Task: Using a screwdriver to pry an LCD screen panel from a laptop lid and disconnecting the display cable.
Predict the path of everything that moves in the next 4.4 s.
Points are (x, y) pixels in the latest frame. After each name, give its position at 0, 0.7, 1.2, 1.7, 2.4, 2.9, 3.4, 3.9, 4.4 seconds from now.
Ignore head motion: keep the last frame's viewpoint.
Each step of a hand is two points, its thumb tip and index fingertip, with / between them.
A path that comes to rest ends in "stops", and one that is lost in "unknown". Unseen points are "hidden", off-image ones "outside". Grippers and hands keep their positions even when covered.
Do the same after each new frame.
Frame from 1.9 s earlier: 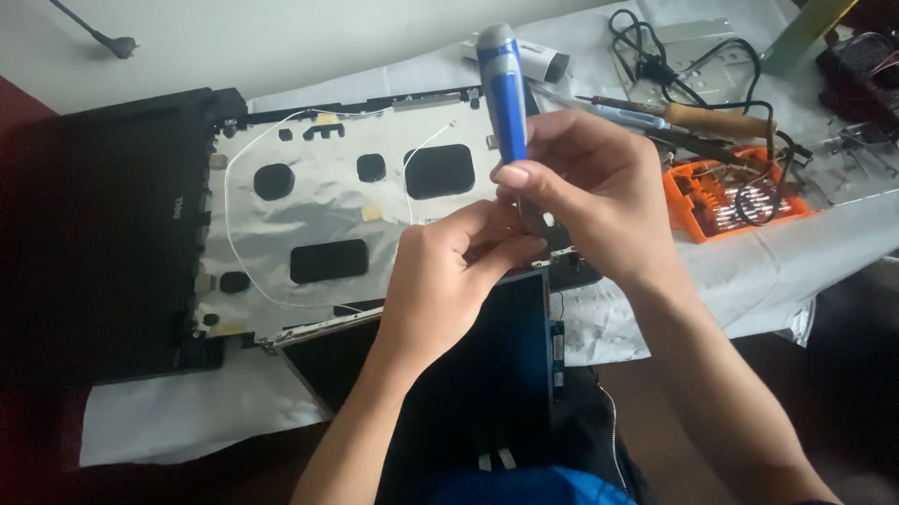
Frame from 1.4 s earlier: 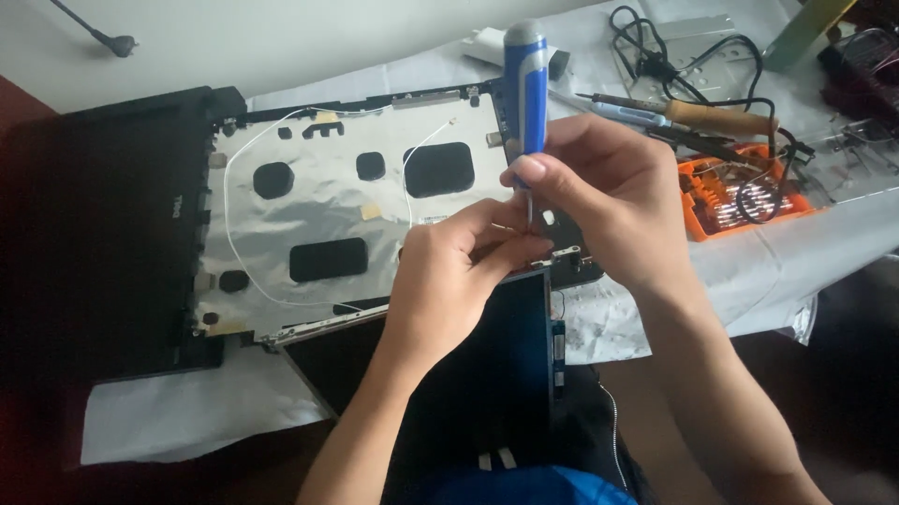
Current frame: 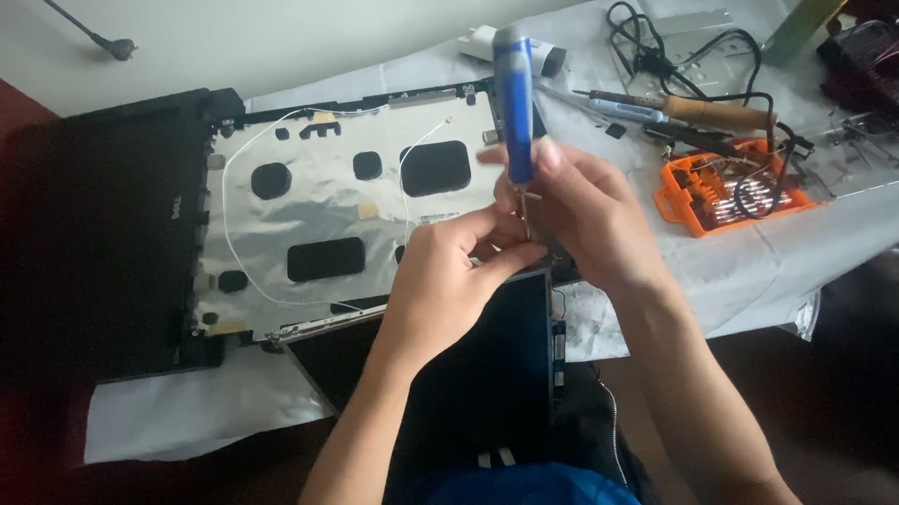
blue and grey screwdriver: (518, 137) (519, 138) (529, 138) (516, 147) (543, 149) (494, 142) (489, 138) (483, 135) (471, 136)
left hand: (542, 250)/(537, 242) (543, 245)/(533, 245) (541, 248)/(538, 243) (544, 247)/(527, 242) (545, 247)/(548, 228) (533, 233)/(533, 227) (528, 234)/(530, 220) (524, 232)/(526, 216) (519, 225)/(521, 216)
right hand: (544, 148)/(478, 163) (522, 178)/(494, 142) (527, 183)/(503, 152) (528, 188)/(502, 163) (515, 208)/(488, 163) (541, 281)/(528, 266) (541, 269)/(531, 273) (535, 269)/(531, 273) (535, 267)/(538, 269)

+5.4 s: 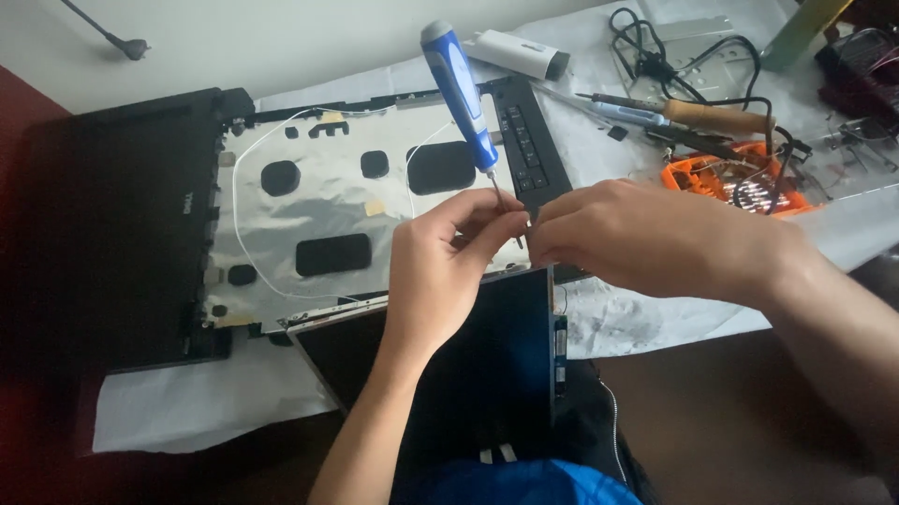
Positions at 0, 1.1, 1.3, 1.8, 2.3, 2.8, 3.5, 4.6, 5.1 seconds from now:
blue and grey screwdriver: (476, 135) (464, 135) (465, 134) (446, 127) (363, 191) (462, 186) (474, 196) (455, 176) (458, 173)
LCD screen panel: (454, 362) (453, 363) (454, 363) (454, 363) (436, 380) (434, 358) stops
thin metal hinge bracket: (434, 289) (433, 290) (434, 290) (435, 291) (426, 315) (423, 305) (414, 304) (417, 291) (415, 288)
left hand: (525, 221)/(523, 213) (516, 215)/(518, 205) (516, 212)/(517, 209) (506, 202)/(508, 200) (396, 266)/(389, 249) (431, 256)/(436, 250) (433, 256)/(436, 253) (429, 242)/(432, 232) (427, 239)/(431, 226)
right hand: (566, 259)/(542, 265) (560, 274)/(554, 276) (565, 253)/(554, 268) (541, 272)/(534, 263) (524, 327)/(503, 306) (499, 246)/(475, 259) (477, 247)/(470, 248) (480, 270)/(463, 278) (455, 250)/(443, 280)

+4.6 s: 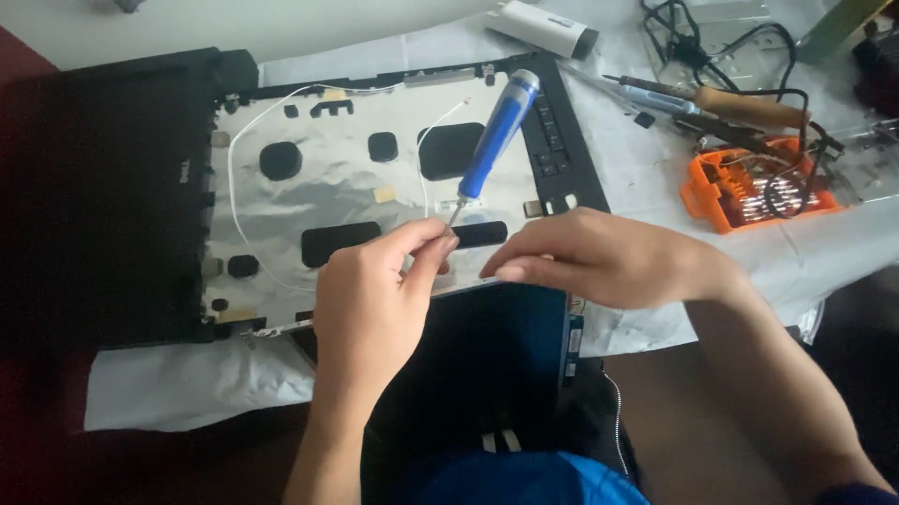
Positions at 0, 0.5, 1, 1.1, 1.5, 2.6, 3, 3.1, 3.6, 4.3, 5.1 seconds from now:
blue and grey screwdriver: (480, 168) (484, 166) (477, 144) (447, 121) outside (285, 111) (296, 131) (299, 125) (282, 111) (279, 152) (230, 113)
thin metal hinge bracket: (435, 293) (434, 290) (431, 284) (429, 276) (432, 144) (460, 155) (462, 160) (461, 158) (405, 139) (428, 119) (479, 136)
left hand: (450, 241)/(452, 228) (449, 239)/(451, 223) (438, 228)/(443, 209) (419, 212)/(428, 196) (237, 20)/(286, 79) (334, 129)/(350, 136) (345, 144)/(352, 147) (345, 141)/(351, 147) (331, 121)/(339, 127) (339, 130)/(350, 104) (294, 76)/(350, 116)
right hand: (508, 275)/(484, 278) (480, 253)/(462, 281) (467, 274)/(450, 288) (470, 271)/(456, 284) (509, 156)/(495, 152) (578, 163)/(534, 147) (572, 169)/(541, 154) (548, 182)/(534, 144) (428, 164)/(425, 147) (463, 134)/(453, 116) (421, 170)/(398, 150)

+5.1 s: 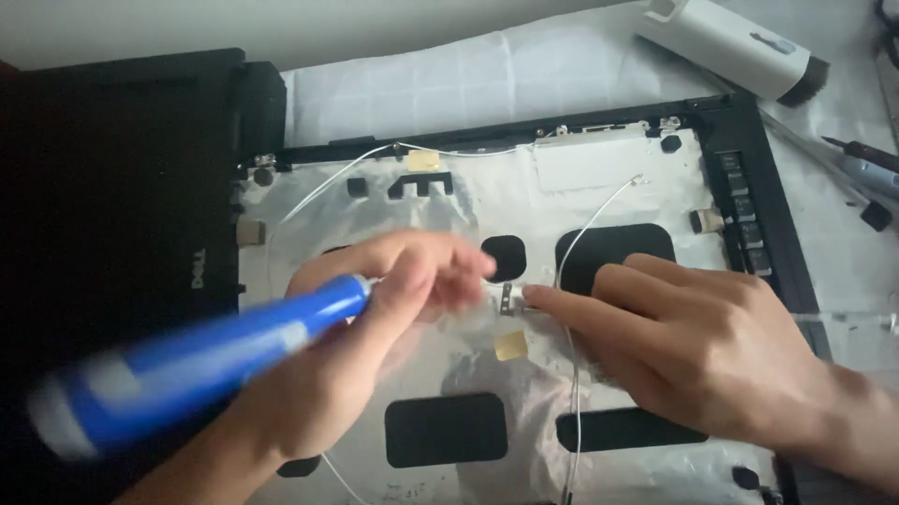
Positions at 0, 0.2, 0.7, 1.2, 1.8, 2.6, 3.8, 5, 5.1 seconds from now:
blue and grey screwdriver: (288, 325) (325, 372) (341, 378) (337, 391) (345, 384) (381, 414) (400, 333) (371, 304) (362, 302)
thin metal hinge bracket: (702, 309) (704, 298) (707, 308) (685, 307) (680, 310) (694, 314) (741, 318) (771, 320) (777, 318)
left hand: (419, 262)/(488, 276) (444, 334)/(493, 349) (464, 302)/(501, 332) (461, 306)/(495, 334) (465, 310)/(494, 336) (501, 326)/(504, 339) (510, 294)/(503, 365) (496, 288)/(534, 357) (480, 281)/(522, 351)
right hand: (575, 330)/(537, 291) (578, 324)/(561, 299) (546, 342)/(536, 322) (551, 323)/(536, 319) (550, 320)/(531, 314) (545, 308)/(549, 319) (551, 315)/(535, 306) (566, 309)/(546, 305) (569, 307)/(552, 307)

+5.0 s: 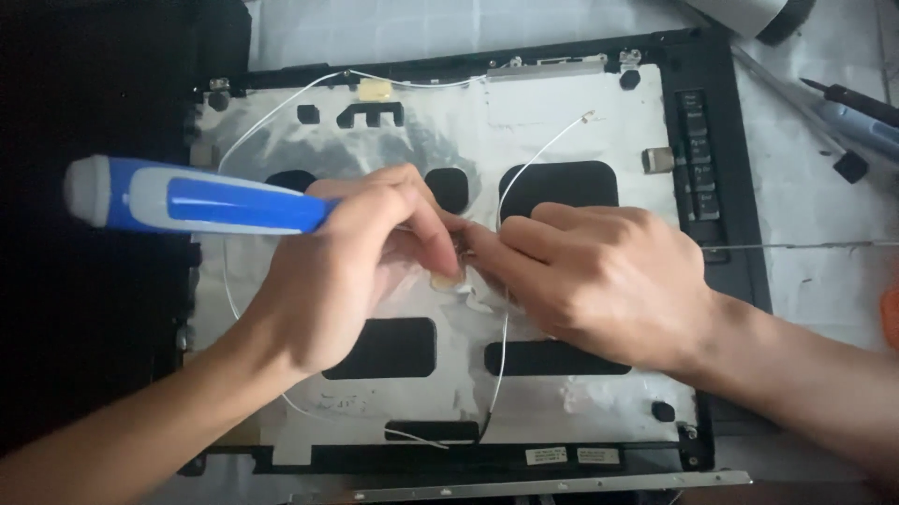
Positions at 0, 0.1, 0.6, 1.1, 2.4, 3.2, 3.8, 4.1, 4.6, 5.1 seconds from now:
blue and grey screwdriver: (281, 212) (271, 208) (271, 162) (322, 136) (425, 263) (372, 265) (411, 290) (402, 300) (361, 248) (405, 180)
thin metal hinge bracket: (681, 250) (687, 249) (702, 245) (705, 257) (719, 257) (740, 266) (734, 258) (732, 256) (739, 255) (761, 230)
left hand: (413, 209)/(447, 277) (397, 200)/(436, 271) (402, 175)/(398, 258) (448, 166)/(408, 270) (386, 329)/(420, 223) (353, 328)/(289, 244) (361, 335)/(435, 243) (369, 353)/(322, 276) (389, 280)/(372, 177) (418, 199)/(415, 151)
right hand: (499, 242)/(478, 237) (503, 241)/(484, 239) (486, 245)/(507, 259) (494, 257)/(498, 262) (497, 283)/(493, 263) (504, 301)/(524, 293) (509, 298)/(532, 293) (517, 292)/(522, 301) (501, 306)/(533, 290) (517, 246)/(508, 200)

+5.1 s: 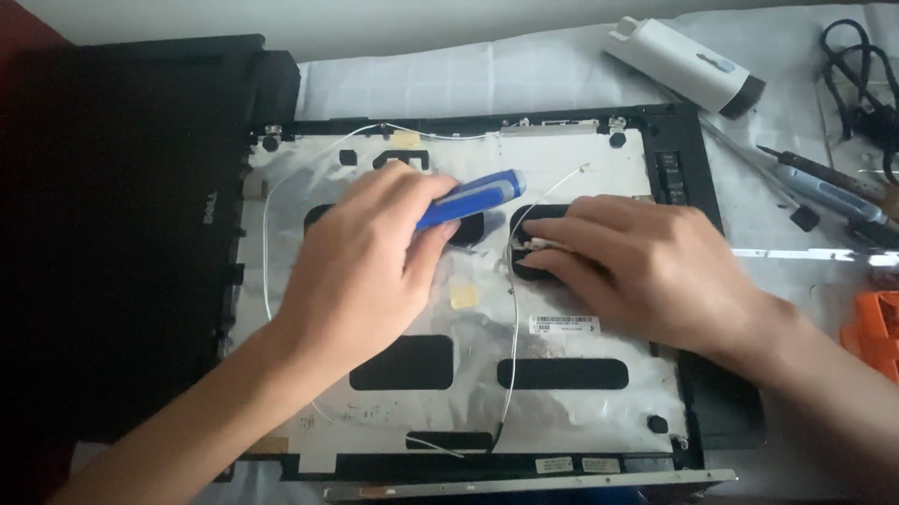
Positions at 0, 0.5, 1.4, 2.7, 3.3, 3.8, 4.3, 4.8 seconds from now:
blue and grey screwdriver: (444, 208) (443, 206) (382, 254) (450, 271) (444, 256) (380, 293) outside outside
LCD screen panel: (531, 495) (531, 495) (531, 495) (531, 495) (531, 495) (531, 495) (531, 495) outside
thin metal hinge bracket: (730, 252) (661, 236) (669, 267) (632, 312) (626, 298) (611, 311) (182, 269) (100, 270)
left hand: (453, 224)/(453, 185) (452, 219)/(446, 186) (402, 271)/(390, 229) (489, 304)/(493, 259) (467, 282)/(475, 258) (424, 309)/(424, 277) (42, 433)/outside (64, 430)/(24, 396)
right hand: (535, 265)/(527, 227) (519, 282)/(492, 220) (511, 298)/(493, 257) (550, 377)/(550, 360) outside (799, 367)/(801, 309) (661, 503)/(620, 441) (622, 482)/(590, 434)

